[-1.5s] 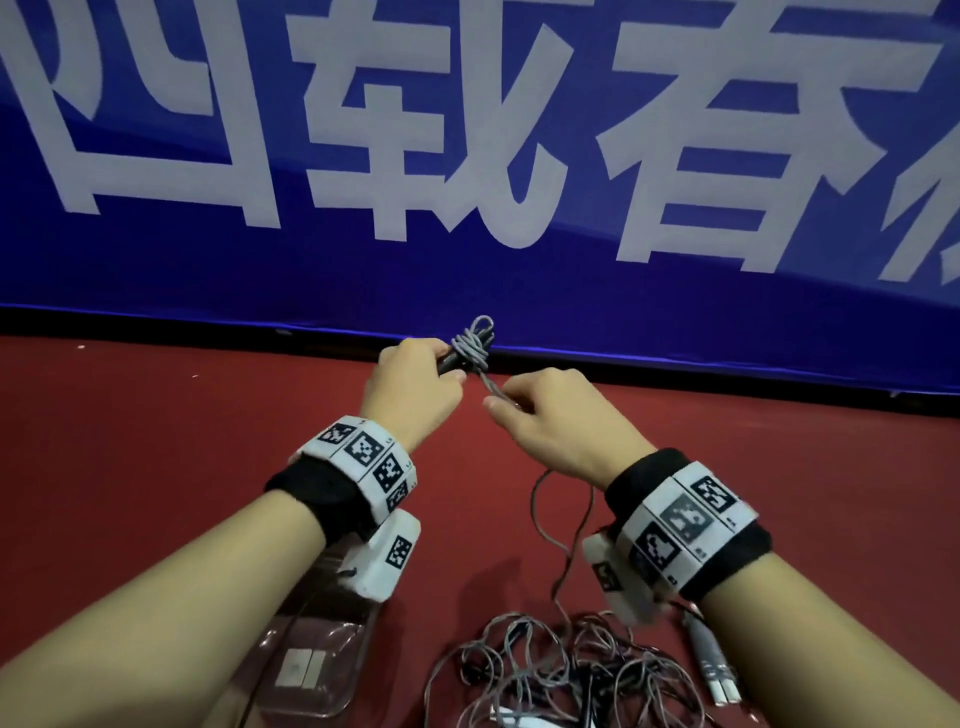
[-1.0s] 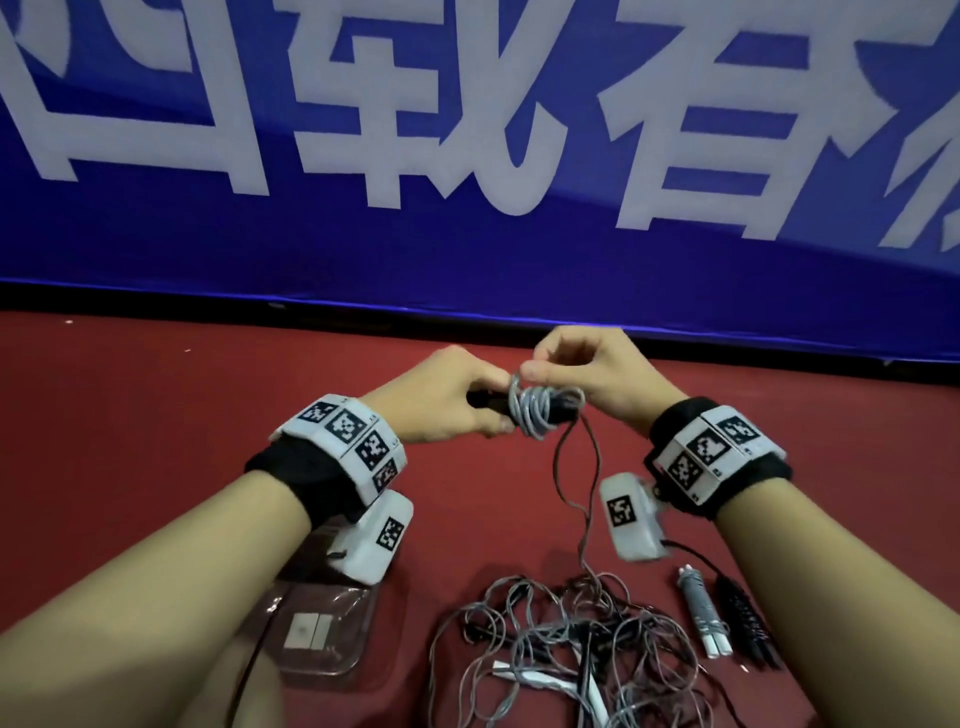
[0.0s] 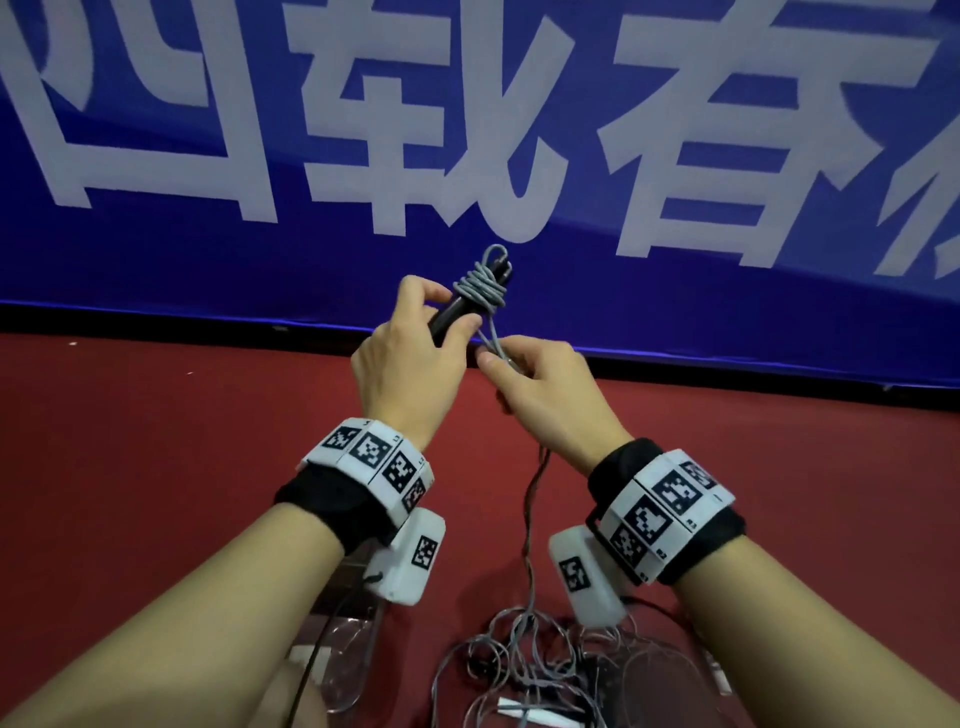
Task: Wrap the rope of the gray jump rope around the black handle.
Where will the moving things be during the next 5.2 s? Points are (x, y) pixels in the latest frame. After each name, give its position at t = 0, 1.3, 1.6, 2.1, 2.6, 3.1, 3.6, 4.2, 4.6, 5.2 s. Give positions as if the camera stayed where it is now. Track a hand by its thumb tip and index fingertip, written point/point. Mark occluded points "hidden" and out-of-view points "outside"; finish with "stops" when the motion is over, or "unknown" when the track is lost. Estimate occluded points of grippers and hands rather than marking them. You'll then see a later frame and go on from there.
gray jump rope with black handles: (477, 291) (463, 347) (519, 415) (509, 370) (493, 378) (524, 481) (545, 418) (473, 382) (506, 442) (523, 471)
left hand: (474, 308)/(444, 296) (463, 361)/(439, 357) (510, 429)/(495, 406) (498, 376)/(481, 371) (474, 395)/(458, 371) (500, 487)/(505, 462) (508, 426)/(519, 396) (449, 385)/(448, 369) (484, 433)/(496, 423) (502, 472)/(482, 420)
right hand: (484, 354)/(486, 383) (466, 406)/(477, 444) (512, 392)/(522, 397) (512, 404)/(508, 423) (500, 430)/(497, 442) (513, 446)/(527, 431) (541, 388)/(534, 378) (472, 424)/(480, 431) (524, 415)/(530, 424) (510, 432)/(496, 444)

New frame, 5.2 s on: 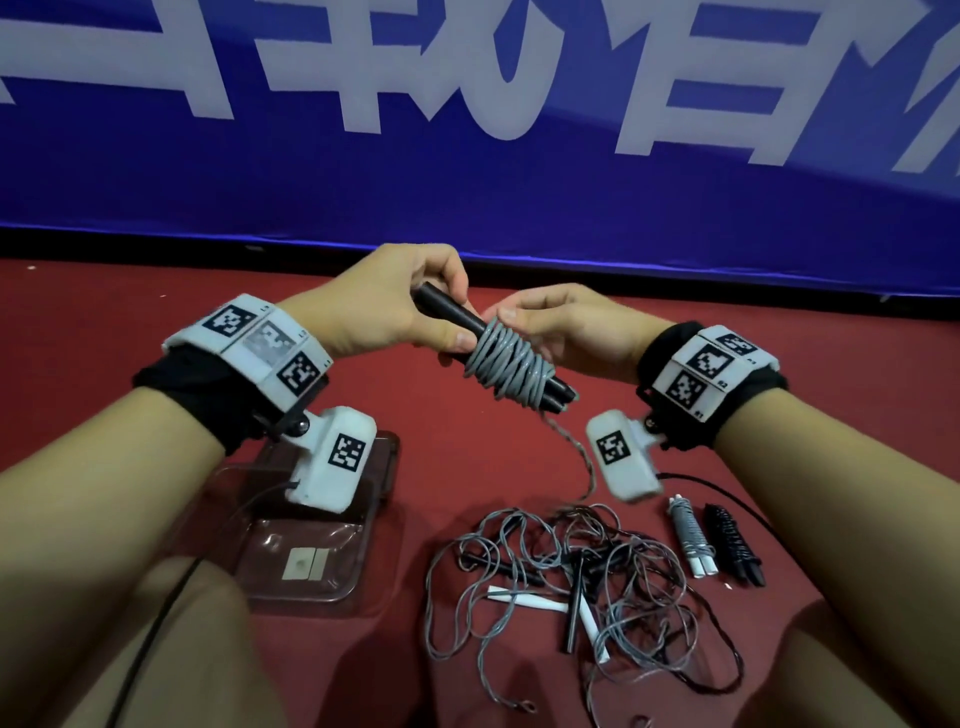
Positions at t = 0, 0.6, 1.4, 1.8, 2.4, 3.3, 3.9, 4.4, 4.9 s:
gray jump rope with black handles: (506, 360) (478, 313) (477, 286) (459, 288) (484, 287) (479, 274) (484, 196) (530, 8) (539, 163)
left hand: (482, 359)/(460, 304) (457, 281)/(439, 253) (461, 269)/(486, 271) (451, 250)/(488, 280) (516, 292)/(508, 283) (490, 216)/(518, 258) (488, 199)/(489, 166) outside (551, 82)/(555, 136)
right hand: (491, 319)/(478, 337) (482, 274)/(463, 299) (495, 268)/(500, 280) (498, 273)/(491, 274) (496, 265)/(539, 286) (502, 249)/(487, 241) (521, 189)/(528, 212) outside (585, 113)/(582, 99)

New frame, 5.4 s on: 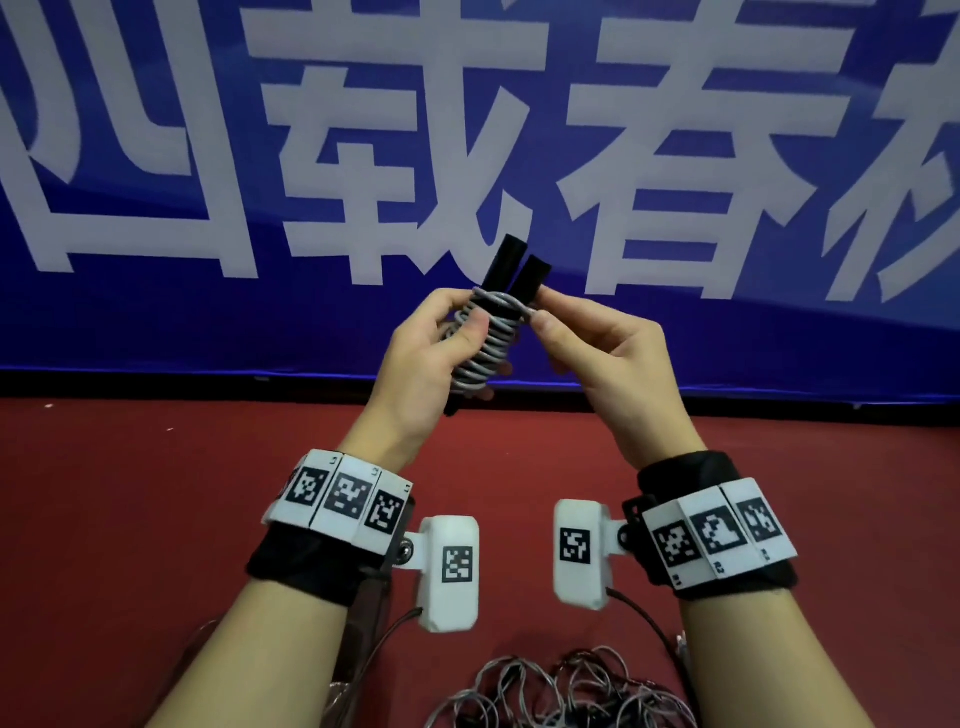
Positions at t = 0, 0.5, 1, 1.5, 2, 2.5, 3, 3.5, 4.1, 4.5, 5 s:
gray jump rope with black handles: (492, 330) (479, 381) (508, 373) (468, 385) (476, 392) (474, 394) (457, 389) (482, 380) (463, 402) (466, 395) (464, 391)
left hand: (482, 314)/(494, 307) (482, 322)/(517, 371) (527, 366)/(515, 328) (460, 340)/(493, 351) (471, 330)/(495, 349) (487, 354)/(503, 362) (454, 337)/(496, 360) (509, 358)/(501, 346) (463, 353)/(500, 370) (471, 331)/(478, 358) (470, 323)/(479, 342)
right hand: (543, 324)/(540, 286) (508, 351)/(498, 320) (525, 338)/(536, 358) (511, 366)/(503, 360) (509, 346)/(504, 348) (497, 337)/(516, 368) (500, 344)/(495, 319) (513, 335)/(516, 340) (518, 365)/(501, 354) (508, 358)/(503, 353) (497, 335)/(494, 355)

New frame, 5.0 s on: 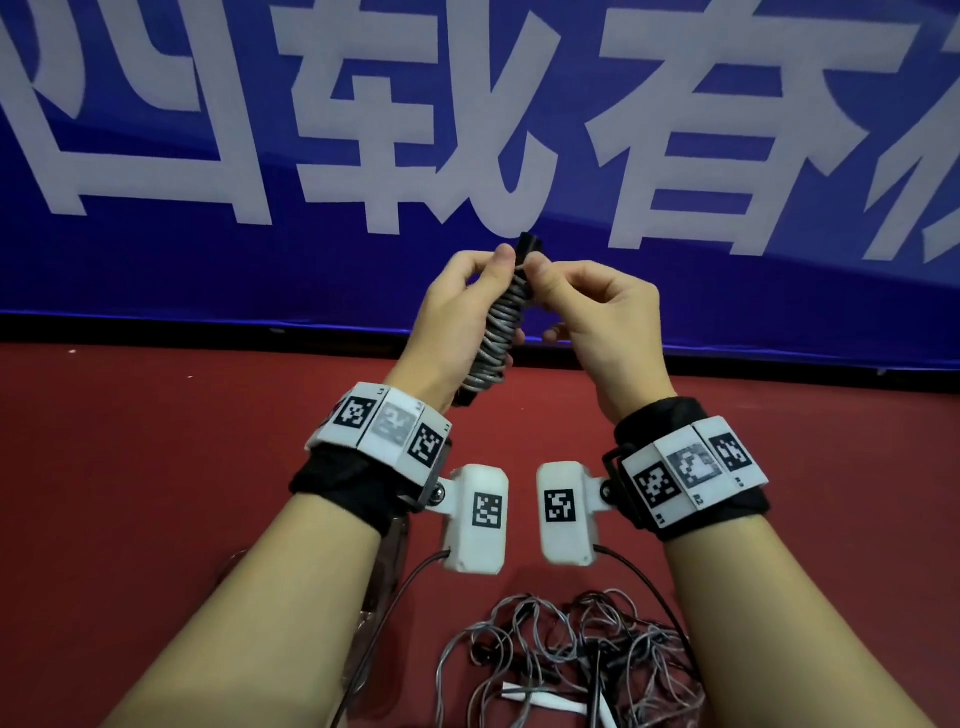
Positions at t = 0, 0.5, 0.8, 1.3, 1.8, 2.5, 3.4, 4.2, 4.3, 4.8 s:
gray jump rope with black handles: (499, 323) (490, 325) (480, 339) (487, 337) (477, 348) (486, 346) (488, 348) (482, 333) (483, 336) (475, 351)
left hand: (509, 248)/(516, 272) (499, 250)/(498, 267) (486, 260)/(491, 282) (494, 267)/(509, 283) (495, 281)/(492, 292) (501, 279)/(503, 288) (502, 275)/(502, 298) (504, 294)/(476, 267) (511, 298)/(501, 310) (513, 310)/(499, 315)
right hand: (538, 262)/(532, 285) (520, 291)/(524, 281) (494, 314)/(503, 309) (510, 319)/(525, 318) (513, 333)/(500, 280) (522, 305)/(520, 280) (512, 308)/(530, 313) (512, 327)/(504, 321) (512, 328)/(500, 320) (505, 337)/(488, 337)

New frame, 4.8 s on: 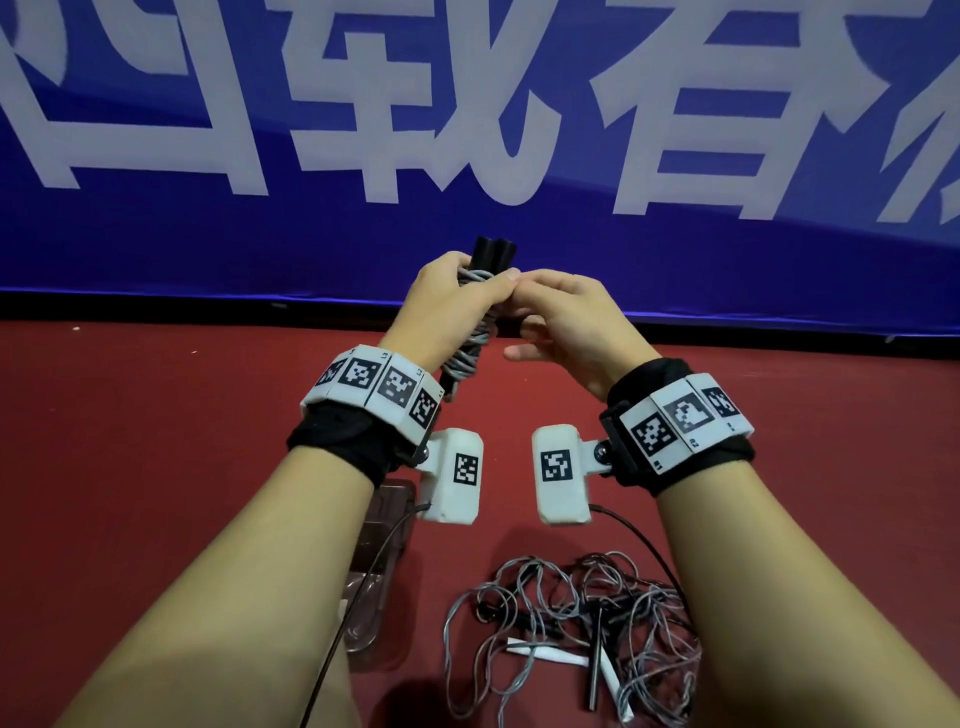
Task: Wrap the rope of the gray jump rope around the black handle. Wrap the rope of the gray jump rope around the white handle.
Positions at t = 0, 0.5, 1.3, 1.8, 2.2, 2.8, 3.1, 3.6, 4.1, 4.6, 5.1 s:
gray jump rope with black handles: (475, 314) (489, 305) (486, 333) (620, 333) (676, 420) (688, 539) (679, 558) (671, 560) (681, 579) stops
gray jump rope with white handles: (558, 654) (558, 654) (558, 654) (558, 654) (558, 654) (558, 654) (558, 654) (558, 654) (558, 654) (519, 667) (527, 661)
tangle of black-handled jump ropes: (594, 612) (594, 612) (594, 612) (594, 612) (594, 612) (594, 612) (594, 612) (606, 607) (554, 602) stops
left hand: (515, 271)/(500, 277) (527, 234)/(512, 262) (500, 235)/(520, 304) (681, 353)/(643, 311) (657, 399)/(664, 408) (684, 537)/(673, 531) (674, 562)/(657, 549) (604, 603)/(618, 585) (532, 539)/(522, 545) (513, 706)/(492, 668) (493, 673)/(492, 658)
right hand: (507, 299)/(489, 300) (539, 282)/(511, 272) (538, 316)/(514, 304) (616, 311)/(601, 318) (674, 447)/(696, 418) (681, 551)/(703, 544) (675, 568)/(694, 560) (658, 577)/(672, 568) (611, 588)/(612, 579) (552, 673)/(559, 639) (560, 639)/(579, 686)

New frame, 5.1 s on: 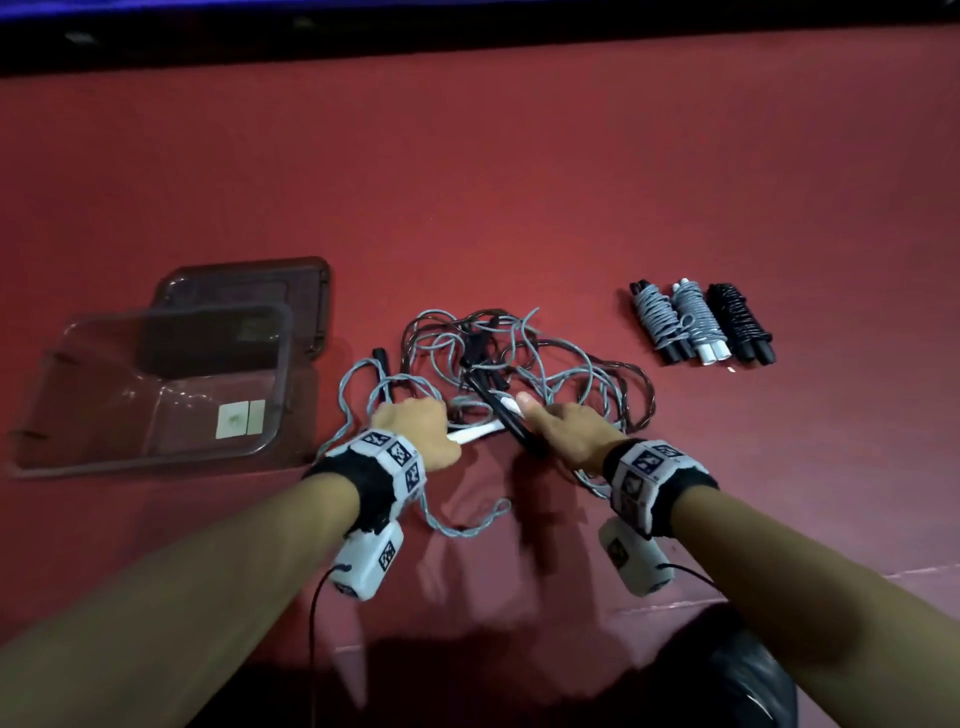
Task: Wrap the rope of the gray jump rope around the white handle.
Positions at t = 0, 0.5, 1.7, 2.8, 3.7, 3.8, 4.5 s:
gray jump rope with white handles: (480, 428) (469, 365) (475, 421) (487, 397) (487, 384) (473, 384) (458, 405)
tangle of black-handled jump ropes: (502, 365) (453, 377) (486, 368) stops
left hand: (442, 445)/(441, 430) (383, 345)/(382, 368) (416, 349)/(415, 355) (448, 406)/(428, 408) (452, 374)/(434, 352) (468, 388)/(416, 347) (453, 262)/(443, 306)
right hand: (516, 401)/(540, 442) (552, 341)/(538, 335) (505, 417)/(518, 435) (515, 358)/(499, 371) (445, 302)/(440, 340) (425, 303)/(400, 325) (419, 422)/(419, 402)

